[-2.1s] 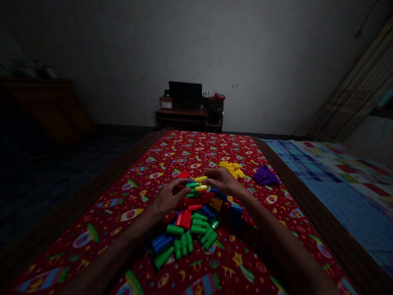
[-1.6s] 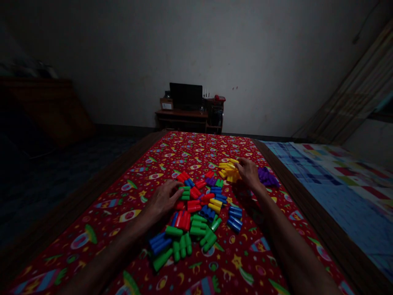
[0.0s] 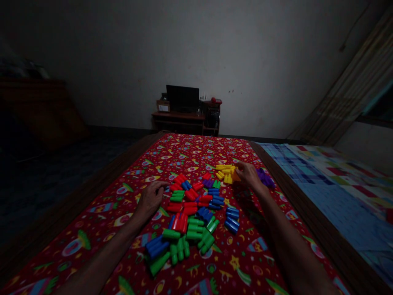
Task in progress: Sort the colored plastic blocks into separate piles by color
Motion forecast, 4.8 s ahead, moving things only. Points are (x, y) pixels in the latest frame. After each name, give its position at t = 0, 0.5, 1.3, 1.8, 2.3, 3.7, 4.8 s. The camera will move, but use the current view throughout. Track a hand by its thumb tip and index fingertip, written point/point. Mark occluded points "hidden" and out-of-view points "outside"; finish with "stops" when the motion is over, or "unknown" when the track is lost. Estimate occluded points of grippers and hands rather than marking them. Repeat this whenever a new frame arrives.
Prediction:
pile of mixed plastic blocks: (191, 222) (191, 222) (191, 222) (191, 222) (191, 222) (190, 218) (180, 243)
left hand: (163, 187)/(169, 187) (163, 188)/(170, 187) (163, 188)/(170, 187) (163, 188)/(170, 187) (163, 188)/(170, 187) (184, 172)/(188, 170) (198, 203)/(194, 207)
right hand: (237, 169)/(234, 165) (238, 164)/(235, 163) (243, 167)/(243, 166) (239, 171)/(242, 171) unknown

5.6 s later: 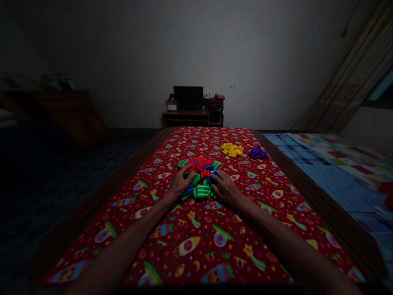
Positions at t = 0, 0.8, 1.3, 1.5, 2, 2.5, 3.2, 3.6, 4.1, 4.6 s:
pile of mixed plastic blocks: (200, 179) (203, 186) stops
red plastic block: (206, 174) (203, 173) (251, 158) (265, 165) (268, 165) (268, 165) (268, 165) (268, 165) hidden hidden
red plastic block: hidden hidden (191, 171) (190, 171) (209, 180) (252, 162) (261, 168) (266, 172) hidden hidden
red plastic block: hidden hidden hidden hidden hidden (188, 169) (193, 170) (214, 177) (265, 168) (265, 171)
red plastic block: hidden hidden hidden hidden hidden hidden hidden hidden (194, 169) (204, 162)
left hand: (196, 174)/(195, 165) (198, 175)/(198, 169) (195, 173)/(196, 169) (195, 173)/(194, 166) (208, 183)/(208, 169) (187, 173)/(189, 167) (191, 172)/(189, 168) (206, 181)/(207, 178) (191, 173)/(193, 167) (202, 157)/(201, 157)
right hand: (212, 186)/(209, 176) (203, 177)/(200, 171) (248, 162)/(246, 156) (263, 166)/(264, 160) (208, 187)/(200, 177) (252, 166)/(249, 161) (243, 161)/(239, 159) (218, 177)/(215, 178) (267, 166)/(263, 165) (237, 162)/(231, 158)

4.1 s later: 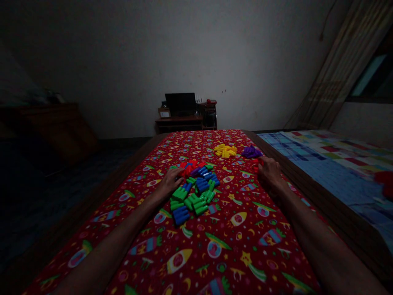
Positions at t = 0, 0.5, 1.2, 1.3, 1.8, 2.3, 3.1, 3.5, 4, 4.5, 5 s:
red plastic block: (185, 173) (193, 164) (261, 162) (262, 163) (263, 163) hidden hidden hidden hidden hidden hidden
red plastic block: hidden hidden (191, 167) (191, 168) (200, 163) (245, 154) (260, 165) hidden hidden hidden hidden
red plastic block: hidden hidden hidden hidden hidden (181, 165) (177, 160) (210, 168) (264, 163) (264, 166) hidden
red plastic block: hidden hidden hidden hidden hidden (193, 162) (193, 162) (193, 162) (193, 163) (191, 165) (216, 166)
blue plastic block: hidden hidden hidden hidden hidden (189, 166) (189, 166) (189, 166) (190, 165) (184, 162) (209, 166)
left hand: (183, 178)/(185, 171) (192, 160)/(192, 160) (190, 170)/(189, 168) (191, 171)/(190, 170) (201, 170)/(198, 162) (187, 164)/(188, 157) (181, 163)/(178, 159) (213, 168)/(212, 171) (189, 168)/(191, 162) (187, 164)/(188, 162) (212, 165)/(211, 167)
right hand: (261, 164)/(258, 164) (229, 162)/(223, 159) (267, 160)/(264, 164) (268, 161)/(265, 166) (231, 157)/(227, 163) (241, 157)/(242, 152) (259, 152)/(255, 152) (216, 170)/(210, 168) (268, 163)/(272, 169) (269, 158)/(268, 163) (219, 164)/(218, 168)

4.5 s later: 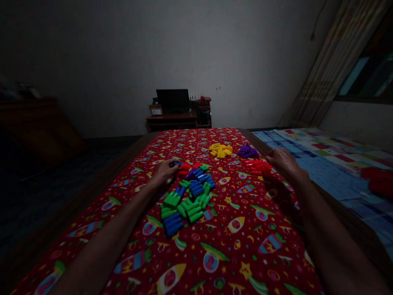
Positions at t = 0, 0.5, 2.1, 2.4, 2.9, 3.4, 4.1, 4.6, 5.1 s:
red plastic block: (184, 166) (211, 168) hidden hidden hidden hidden hidden hidden hidden
blue plastic block: (177, 164) (204, 169) hidden hidden hidden hidden hidden hidden hidden
red plastic block: (184, 173) hidden (184, 175) (195, 167) (250, 171) (259, 172) (262, 173) hidden hidden
red plastic block: hidden hidden (197, 166) (197, 166) (197, 166) (197, 166) (203, 164) (231, 152) (259, 163)
purple plastic block: hidden hidden hidden hidden hidden (189, 175) (189, 175) (189, 175) (223, 175)
left hand: (180, 166)/(182, 163) (207, 168)/(206, 169) (182, 178)/(182, 176) (195, 171)/(194, 167) (195, 169)/(197, 167) (189, 169)/(191, 162) (202, 165)/(203, 163) (207, 174)/(209, 171) (223, 183)/(226, 175)
right hand: (266, 158)/(265, 163) (215, 166)/(214, 171) (242, 157)/(243, 161) (211, 176)/(207, 165) (244, 168)/(250, 173) (260, 167)/(261, 169) (218, 168)/(215, 162) (233, 153)/(231, 159) (264, 159)/(261, 161)

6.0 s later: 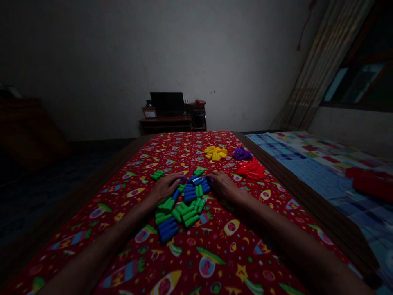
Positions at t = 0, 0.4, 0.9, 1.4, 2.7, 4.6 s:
purple plastic block: (210, 179) (218, 164) (243, 150) (243, 152) (242, 153) hidden
purple plastic block: (183, 179) (182, 179) (182, 179) (182, 179) (182, 178) (244, 152)
left hand: (180, 179)/(184, 176) (175, 180)/(182, 178) (173, 181)/(182, 178) (173, 179)/(179, 173) (172, 178)/(177, 170) (172, 178)/(178, 179)
right hand: (210, 185)/(206, 180) (224, 163)/(219, 163) (247, 149)/(245, 148) (247, 148)/(247, 147) (190, 175)/(182, 179) (240, 151)/(243, 147)

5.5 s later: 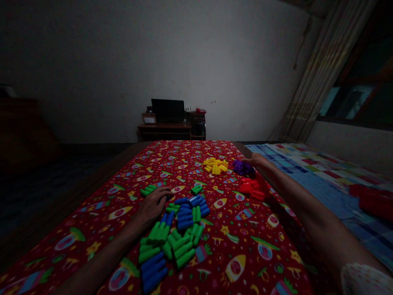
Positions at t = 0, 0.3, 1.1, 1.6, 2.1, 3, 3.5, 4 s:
pile of mixed plastic blocks: (176, 232) (176, 232) (175, 230) (174, 247) (174, 217) (172, 217) (173, 218) (164, 227)
pile of red plastic blocks: (254, 188) (254, 188) (254, 188) (254, 188) (255, 189) (257, 191) (267, 203) (267, 203)
left hand: (166, 195)/(173, 196) (166, 196)/(173, 197) (160, 191)/(164, 184) (176, 236)/(188, 214) (178, 243)/(192, 226) (177, 239)/(187, 221) (177, 238)/(186, 220) (158, 214)/(164, 202)
right hand: (242, 159)/(250, 163) (244, 154)/(250, 160) (194, 189)/(189, 187) (228, 173)/(224, 170) unknown

